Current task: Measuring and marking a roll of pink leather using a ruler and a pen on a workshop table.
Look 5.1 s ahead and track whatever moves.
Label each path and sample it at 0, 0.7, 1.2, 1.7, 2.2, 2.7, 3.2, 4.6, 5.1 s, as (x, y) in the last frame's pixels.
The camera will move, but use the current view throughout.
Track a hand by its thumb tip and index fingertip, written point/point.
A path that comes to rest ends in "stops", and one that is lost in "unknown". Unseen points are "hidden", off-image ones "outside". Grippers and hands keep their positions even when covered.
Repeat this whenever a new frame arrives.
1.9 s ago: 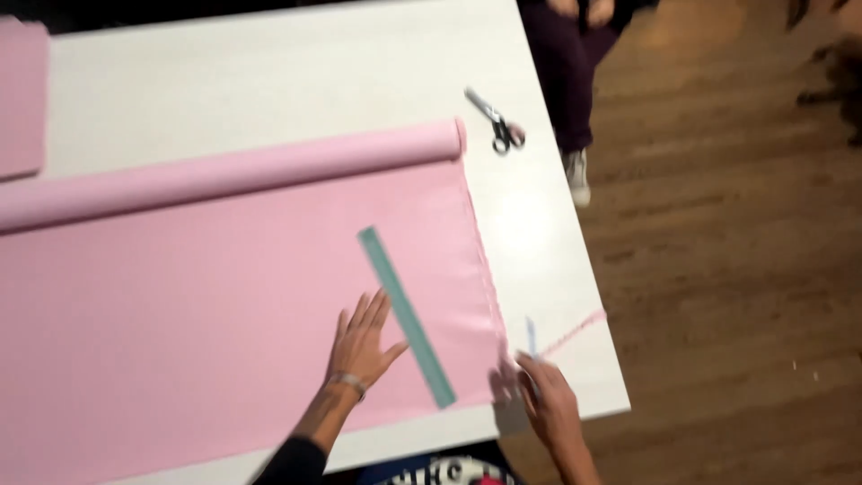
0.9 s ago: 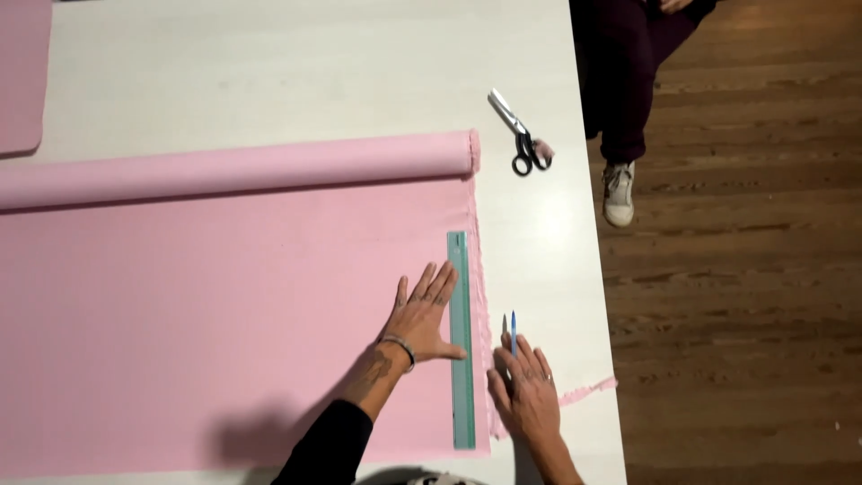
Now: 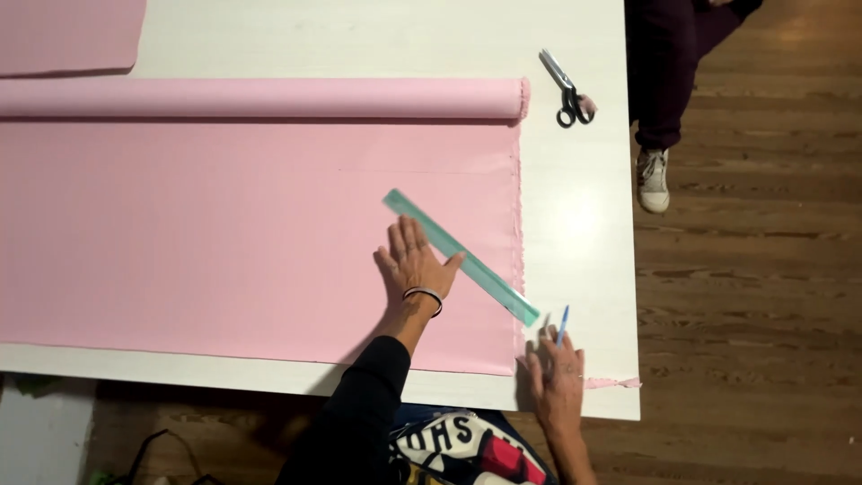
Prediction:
green plastic ruler: (461, 257) (390, 218) (381, 190) (385, 189) (377, 188) (375, 183) (376, 179) (381, 170) (387, 179)
blue ballpoint pen: (562, 333) (462, 259) (473, 205) (492, 202) (482, 199) (482, 194) (470, 205) (485, 195) (487, 201)
left hand: (468, 264)/(417, 220) (328, 238)/(339, 208) (327, 228)/(334, 196) (324, 226)/(314, 191) (317, 222)/(306, 190) (310, 216)/(297, 183) (302, 201)/(295, 167) (315, 198)/(308, 163) (315, 207)/(310, 173)
right hand: (532, 359)/(542, 341) (431, 291)/(453, 263) (444, 226)/(465, 205) (459, 222)/(477, 203) (458, 215)/(468, 197) (453, 208)/(469, 186) (439, 217)/(458, 198) (455, 209)/(471, 194) (457, 219)/(472, 204)

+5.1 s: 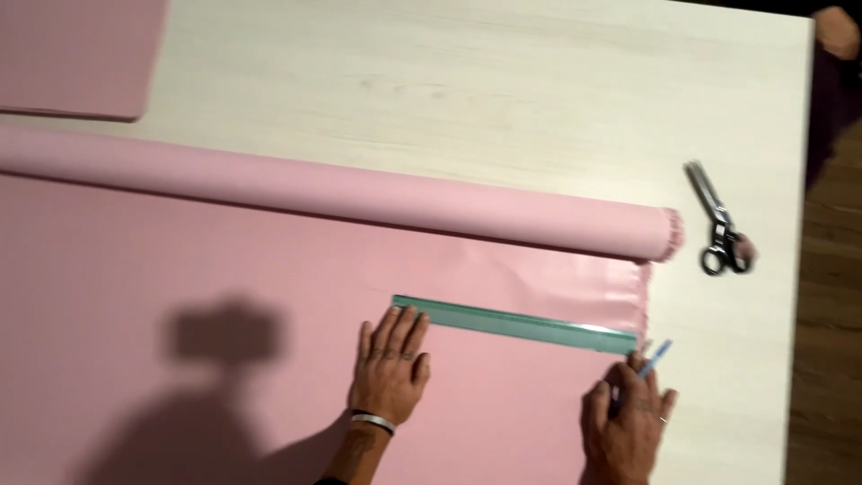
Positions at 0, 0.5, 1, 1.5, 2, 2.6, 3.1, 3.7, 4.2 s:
green plastic ruler: (515, 325) (521, 325) (514, 320) (515, 317) (508, 308) (508, 308) (509, 307) (509, 312) (500, 310)
blue ballpoint pen: (644, 372) (662, 372) (654, 367) (474, 260) (434, 264) (430, 268) (431, 265) (435, 268) (541, 313)
right hand: (602, 387)/(619, 366) (621, 387)/(640, 363) (608, 381)/(625, 358) (464, 260)/(470, 262) (412, 264)/(414, 266) (406, 268)/(409, 269) (407, 267)/(411, 268) (411, 269)/(414, 270) (529, 299)/(527, 285)

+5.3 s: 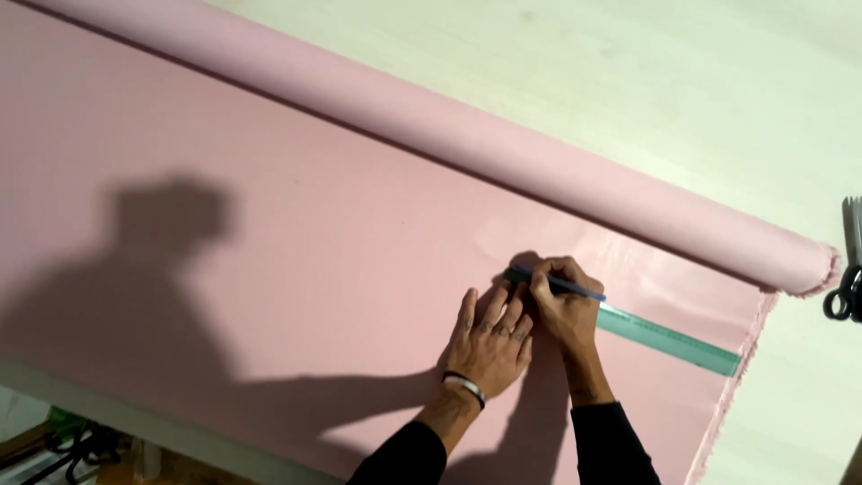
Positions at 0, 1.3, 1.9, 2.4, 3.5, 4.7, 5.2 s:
green plastic ruler: (621, 322) (628, 328) (546, 303) (422, 259) (413, 249) (401, 247) (406, 247)
blue ballpoint pen: (563, 284) (622, 307) (617, 384) (523, 348) (513, 341) (506, 335) (511, 334)
left hand: (531, 343)/(525, 318) (537, 347)/(538, 305) (455, 312)/(455, 268) (336, 271)/(337, 229) (336, 263)/(325, 216) stops
right hand: (540, 271)/(542, 271) (609, 290)/(607, 283) (601, 365)/(612, 349) (498, 331)/(525, 313) (496, 331)/(518, 310) stops

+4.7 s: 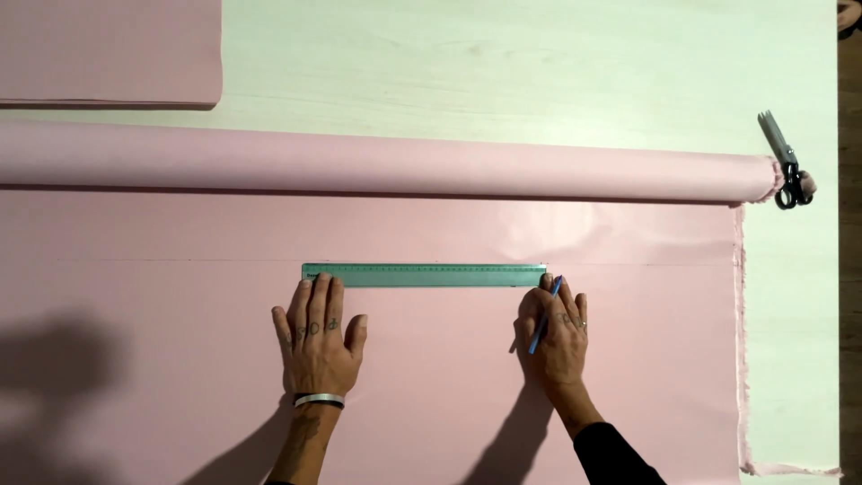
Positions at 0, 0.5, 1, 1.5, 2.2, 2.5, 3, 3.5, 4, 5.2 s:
green plastic ruler: (424, 275) (427, 273) (426, 272) (431, 268) (432, 265) (434, 254) (427, 248) (428, 247) (430, 247) (285, 323)
blue ballpoint pen: (544, 315) (546, 313) (547, 311) (544, 309) (491, 267) (356, 228) (352, 231) (352, 229) (354, 228) (381, 375)
left hand: (365, 317)/(337, 278) (367, 315)/(339, 276) (367, 315)/(339, 276) (363, 311)/(334, 272) (365, 305)/(337, 266) (369, 299)/(350, 282) (369, 292)/(347, 272) (370, 292)/(349, 272) (371, 292)/(349, 270) (199, 364)/(172, 321)
right hand: (528, 312)/(539, 289) (531, 311)/(540, 288) (528, 312)/(540, 287) (526, 312)/(537, 286) (468, 246)/(461, 232) (336, 226)/(338, 225) (325, 227)/(330, 227) (329, 226)/(331, 227) (332, 219)/(335, 222) (383, 370)/(372, 345)

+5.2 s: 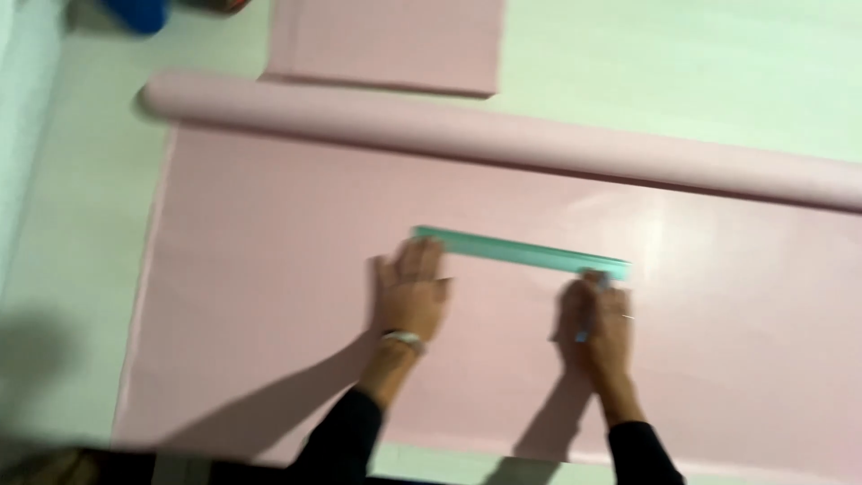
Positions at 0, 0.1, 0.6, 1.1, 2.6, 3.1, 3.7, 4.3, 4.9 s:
green plastic ruler: (520, 253) (485, 251) (453, 232) (452, 226) (449, 229) (451, 227) (451, 225) (449, 221) (438, 209)
blue ballpoint pen: (593, 307) (563, 301) (559, 288) (557, 282) (552, 283) (553, 277) (554, 275) (561, 266) (376, 187)
left hand: (450, 280)/(439, 241) (414, 279)/(406, 244) (379, 258)/(372, 223) (377, 250)/(376, 219) (371, 255)/(370, 221) (370, 259)/(367, 223) (372, 255)/(369, 221) (371, 251)/(365, 215) (365, 248)/(360, 223)
right hand: (592, 305)/(587, 280) (561, 300)/(554, 275) (546, 283)/(551, 259) (543, 273)/(551, 255) (536, 278)/(544, 258) (535, 274)/(544, 254) (537, 272)/(546, 249) (536, 258)/(540, 238) (357, 185)/(361, 183)

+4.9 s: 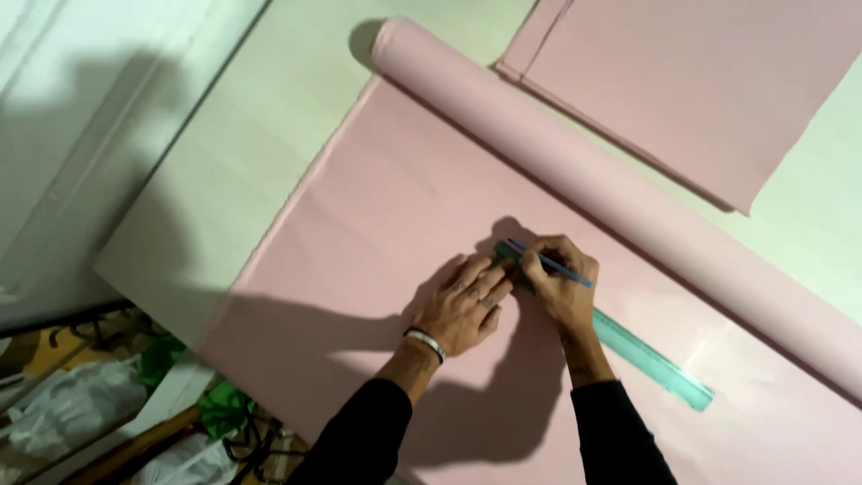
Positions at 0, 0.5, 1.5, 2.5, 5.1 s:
green plastic ruler: (602, 325) (601, 319) (602, 325) (603, 345) (598, 325)
blue ballpoint pen: (550, 263) (542, 256) (575, 263) (693, 465) hidden
left hand: (498, 311)/(506, 281) (497, 306)/(504, 277) (499, 312)/(510, 281) (497, 327)/(517, 294) (560, 333)/(562, 318)
right hand: (531, 249)/(535, 247) (521, 244)/(526, 242) (561, 255)/(561, 251) (678, 450)/(683, 440) unknown

